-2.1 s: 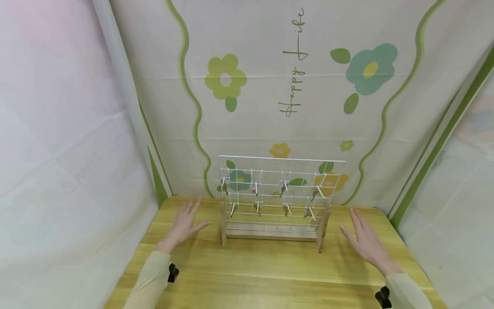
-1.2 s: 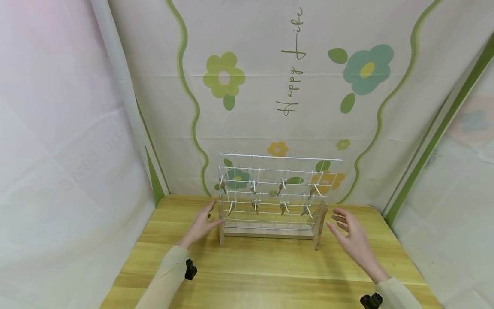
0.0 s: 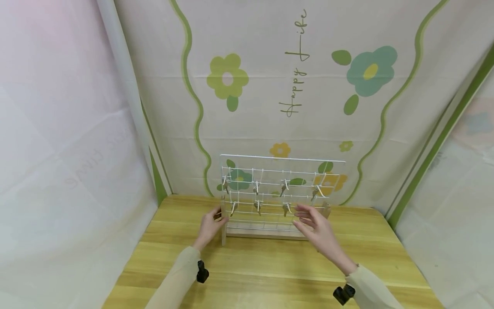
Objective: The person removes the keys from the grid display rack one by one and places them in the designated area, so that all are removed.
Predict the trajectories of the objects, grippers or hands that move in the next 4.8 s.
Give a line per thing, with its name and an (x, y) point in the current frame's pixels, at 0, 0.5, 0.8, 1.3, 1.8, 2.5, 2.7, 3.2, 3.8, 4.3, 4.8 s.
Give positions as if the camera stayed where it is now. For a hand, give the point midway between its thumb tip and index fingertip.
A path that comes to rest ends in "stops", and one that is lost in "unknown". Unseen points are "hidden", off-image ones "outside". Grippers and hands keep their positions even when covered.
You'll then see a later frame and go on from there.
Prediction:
silver key: (225, 186) (225, 186) (225, 186) (225, 186) (225, 186) (225, 186) (225, 186) (224, 189) (224, 192) (223, 194) (224, 200)
right hand: (296, 216) (274, 211) (261, 208) (242, 205) (232, 192) (227, 182) (225, 181) (224, 184) (224, 186) (226, 188) (227, 196)

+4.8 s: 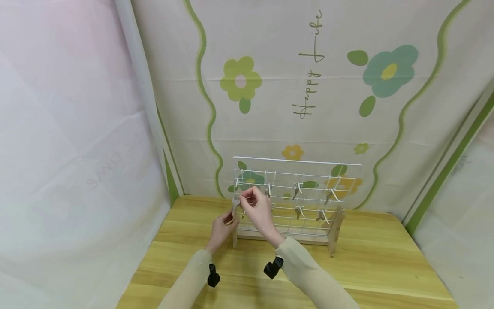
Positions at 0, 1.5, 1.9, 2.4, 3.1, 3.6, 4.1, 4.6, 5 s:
silver key: (236, 203) (249, 255) (248, 259) stops
right hand: (240, 198) (254, 251) (252, 255) (253, 256) (255, 257) (261, 253) (268, 237) (271, 215) (273, 198)

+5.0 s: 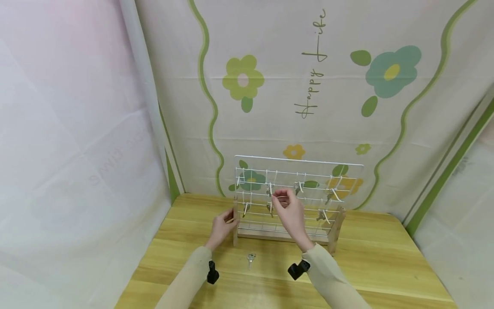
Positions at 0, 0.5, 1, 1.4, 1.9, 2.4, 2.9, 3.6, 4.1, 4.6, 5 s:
silver key: (269, 191) (269, 191) (269, 192) (268, 193) (268, 196) (268, 200) (269, 203) (265, 224) (263, 244) (263, 255) (261, 260)
right hand: (274, 197) (273, 190) (272, 188) (271, 190) (272, 193) (271, 197) (273, 200) (269, 223) (268, 243) (268, 254) (267, 258)

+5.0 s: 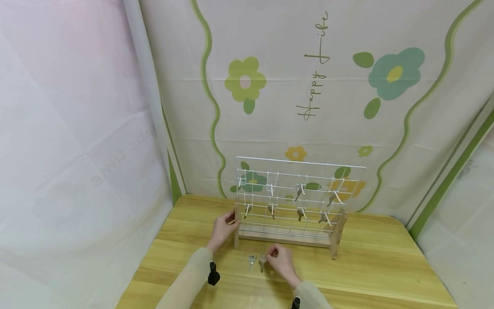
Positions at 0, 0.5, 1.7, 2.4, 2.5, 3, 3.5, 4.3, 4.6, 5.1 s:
right hand: (268, 260) (267, 260) (267, 259) (275, 243) (277, 239) (295, 216) (305, 197) (305, 190) (305, 193) (306, 197)

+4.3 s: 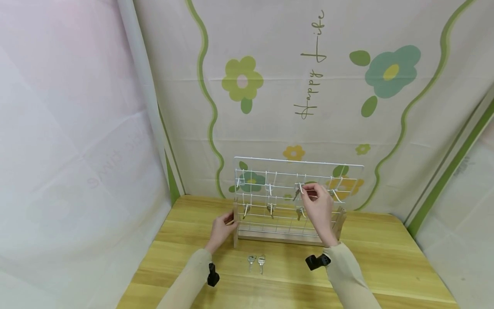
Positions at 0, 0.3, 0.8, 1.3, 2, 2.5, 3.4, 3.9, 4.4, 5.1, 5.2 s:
silver key: (297, 193) (297, 196) (299, 200) (298, 202) (289, 224) (280, 242) (275, 260) stops
right hand: (304, 190) (304, 192) (305, 197) (305, 200) (294, 221) (284, 238) (278, 256) (276, 258) (276, 259) (283, 253) (286, 250)

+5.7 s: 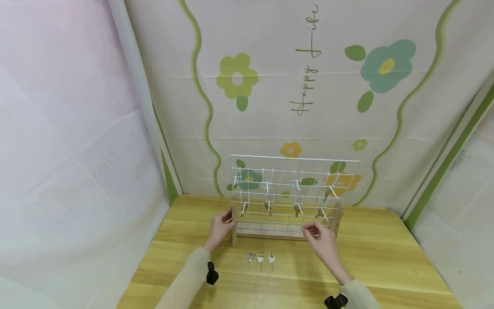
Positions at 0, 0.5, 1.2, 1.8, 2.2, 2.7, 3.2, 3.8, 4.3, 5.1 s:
silver key: (326, 194) (326, 194) (326, 194) (328, 194) (329, 199) (334, 203) (335, 207) (315, 228) (298, 247) (285, 260)
right hand: (304, 232) (329, 213) (336, 192) (337, 191) (337, 195) (341, 201) (342, 205) (319, 225) (299, 243) (285, 255)

